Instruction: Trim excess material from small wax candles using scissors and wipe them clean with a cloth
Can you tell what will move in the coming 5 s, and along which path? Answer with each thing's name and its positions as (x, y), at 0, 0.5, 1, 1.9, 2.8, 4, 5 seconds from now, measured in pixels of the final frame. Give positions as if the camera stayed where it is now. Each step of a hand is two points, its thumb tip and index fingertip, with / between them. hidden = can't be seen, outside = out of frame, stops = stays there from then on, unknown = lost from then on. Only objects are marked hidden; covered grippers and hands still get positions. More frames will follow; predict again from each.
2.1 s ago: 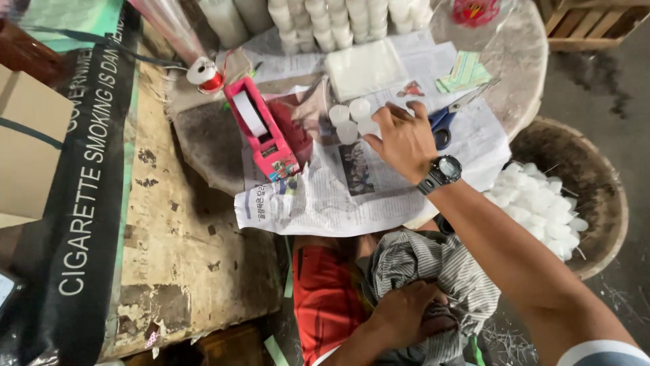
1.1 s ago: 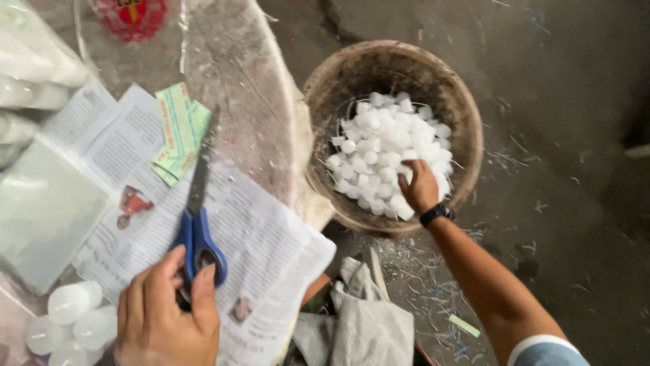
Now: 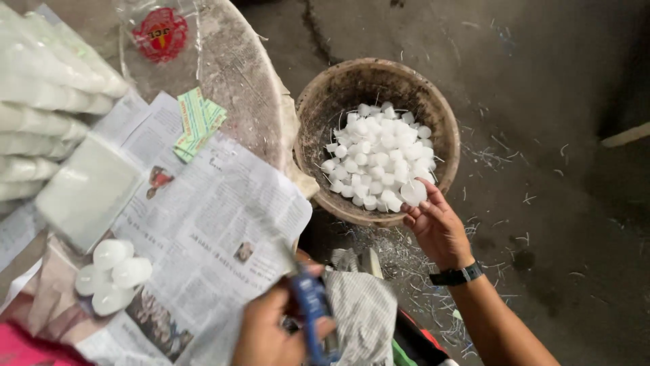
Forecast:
blue-handled scissors: (305, 290) (384, 327) (426, 303) (427, 309) (443, 320) (454, 339) (227, 196)
small white wax candle: (413, 192) (484, 290) (488, 291) (497, 268) (535, 274) (540, 278) (491, 274)
left hand: (327, 323)/(313, 269) outside/(367, 303) (407, 349)/(407, 281) (408, 350)/(407, 287) (432, 360)/(422, 316) outside/(435, 331) (211, 237)/(218, 227)
right hand: (423, 203)/(419, 180) (519, 304)/(477, 268) (517, 301)/(479, 275) (508, 288)/(499, 248) (544, 302)/(557, 265) (535, 287)/(558, 286) (490, 288)/(510, 266)

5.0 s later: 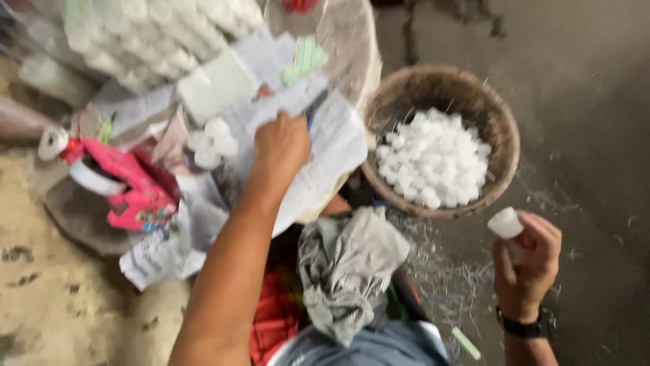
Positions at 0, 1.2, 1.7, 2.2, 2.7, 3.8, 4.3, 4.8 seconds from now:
blue-handled scissors: (316, 106) (304, 119) (304, 119) (304, 119) (304, 119) (304, 119) (304, 119) (310, 126)
grey striped cloth: (347, 269) (347, 265) (346, 262) (353, 268) (350, 261) (380, 254) (386, 289) (386, 289)
small white wax candle: (505, 223) (418, 237) (440, 224) (441, 224) (430, 231) (222, 164) (220, 169) (220, 169)
left hand: (295, 128)/(300, 128) (403, 223)/(404, 216) (418, 253)/(425, 243) (396, 237)/(404, 229) (395, 213)/(396, 209) (366, 253)/(364, 257) (292, 154)/(284, 140) (288, 145)/(277, 133)
right hand: (500, 236)/(524, 218) (431, 248)/(428, 226) (450, 235)/(447, 212) (447, 233)/(446, 212) (436, 242)/(430, 227) (218, 179)/(209, 161) (464, 117)/(466, 112) (400, 159)/(404, 152)

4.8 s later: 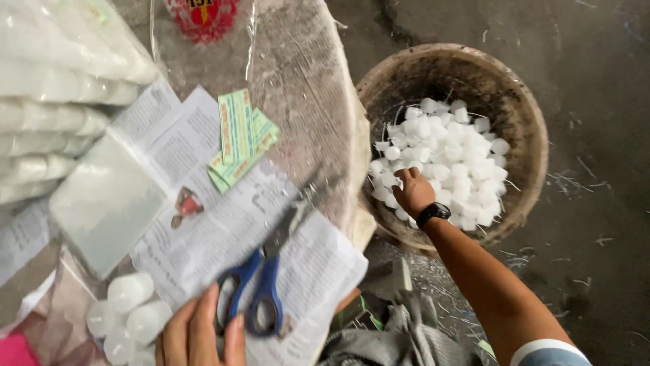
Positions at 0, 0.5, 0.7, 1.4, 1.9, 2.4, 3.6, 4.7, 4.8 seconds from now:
blue-handled scissors: (265, 264) (274, 266) (268, 267) outside outside outside outside outside outside
small white wax candle: hidden hidden (389, 154) outside outside outside outside outside outside
left hand: (236, 311)/(215, 289) (248, 305)/(236, 280) (241, 309)/(234, 274) outside outside outside outside outside outside
right hand: (395, 187)/(398, 175) (369, 159)/(368, 158) (383, 163)/(380, 158) outside/(565, 353) outside outside outside outside outside

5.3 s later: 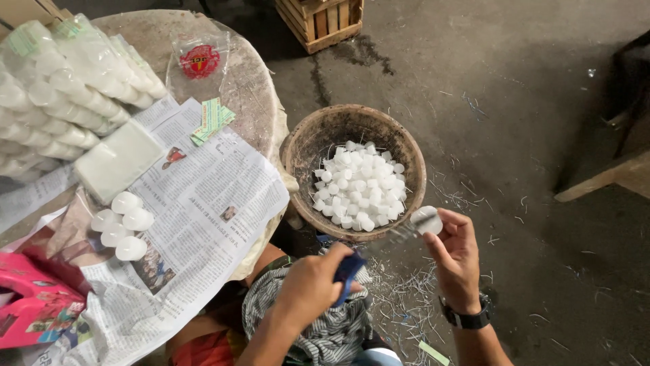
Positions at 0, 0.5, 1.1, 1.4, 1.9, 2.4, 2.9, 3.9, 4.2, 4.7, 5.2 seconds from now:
blue-handled scissors: (361, 258) (228, 166) (215, 173) stops
grey striped cloth: (310, 320) (310, 320) (320, 302) (316, 303) (278, 307) (288, 300) (305, 290) (291, 291) (291, 292) (281, 292) (289, 291)
small white wax candle: (427, 221) (417, 229) (405, 229) (399, 222) (399, 229) (374, 253) (351, 286) (357, 256) (353, 255) (358, 256) (366, 263)
left hand: (360, 282)/(351, 260) (215, 187)/(214, 184) (326, 320)/(293, 274) (279, 289)/(273, 285) outside/(246, 354) (281, 315)/(262, 325) (307, 238)/(310, 239) (335, 249)/(333, 246) (340, 255)/(331, 249) (353, 257)/(345, 251) (338, 273)/(336, 261)
right hand: (430, 235)/(439, 215) (419, 241)/(424, 216) (410, 241)/(411, 216) (406, 236)/(405, 207) (406, 242)/(403, 216) (380, 268)/(376, 236) (361, 303)/(357, 274) (365, 272)/(366, 248) (358, 269)/(363, 246) (353, 277)/(359, 241) (373, 273)/(366, 249)

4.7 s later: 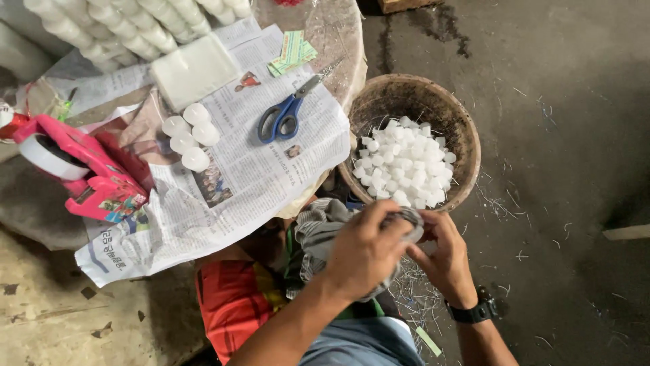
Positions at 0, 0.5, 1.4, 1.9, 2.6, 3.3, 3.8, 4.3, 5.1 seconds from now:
grey striped cloth: (330, 242) (338, 243) (335, 242) (333, 240) (345, 248) (376, 263) (360, 222) (381, 258) (333, 242)
small white wax candle: (413, 230) (419, 239) (412, 238) (412, 242) (411, 247) (376, 245) (350, 288) (250, 155) (219, 148)
left hand: (416, 229)/(409, 220) (394, 240)/(399, 228) (396, 236)/(405, 219) (406, 253)/(407, 231) (379, 244)/(387, 238) (355, 230)/(361, 221) (332, 201)/(337, 197) (350, 230)/(355, 227) (299, 225)/(298, 203)
right hand: (404, 248)/(417, 216) (428, 250)/(421, 226) (414, 255)/(418, 228) (392, 259)/(408, 234) (434, 248)/(389, 229) (382, 260)/(374, 230) (351, 304)/(337, 275) (240, 169)/(223, 137) (303, 301)/(291, 271)

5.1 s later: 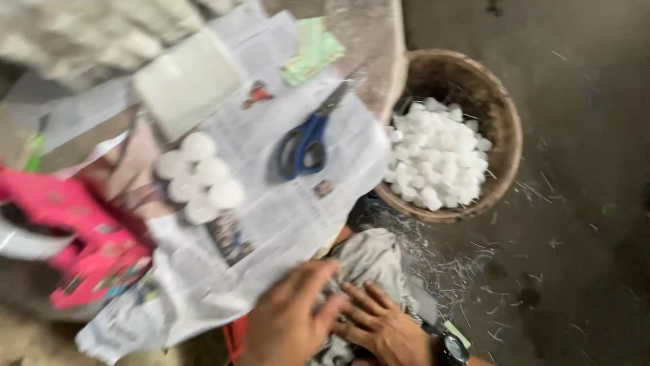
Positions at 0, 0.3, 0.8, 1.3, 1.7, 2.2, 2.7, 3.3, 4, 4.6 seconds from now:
blue-handled scissors: (312, 132) (329, 115) (338, 96) (326, 121) (431, 190) (463, 268) (538, 288) (490, 292) (503, 298) (515, 313)
small white wax candle: hidden hidden hidden (410, 126) (477, 162) (580, 231) (608, 273) (599, 263) (607, 271) (631, 274)
left hand: (341, 297)/(336, 265) (322, 152)/(310, 118) (328, 110)/(323, 103) (309, 147)/(312, 118) (426, 236)/(431, 195) (465, 308)/(456, 266) (522, 326)/(532, 275) (481, 329)/(478, 274) (478, 326)/(484, 275) (507, 360)/(496, 305)
right hand: outside/(327, 325) (412, 188)/(408, 173) (402, 136)/(402, 126) (403, 128)/(412, 123) (488, 171)/(481, 157) (586, 250)/(594, 224) (598, 295)/(625, 265) (622, 284)/(617, 253) (603, 293)/(625, 262) (608, 285)/outside

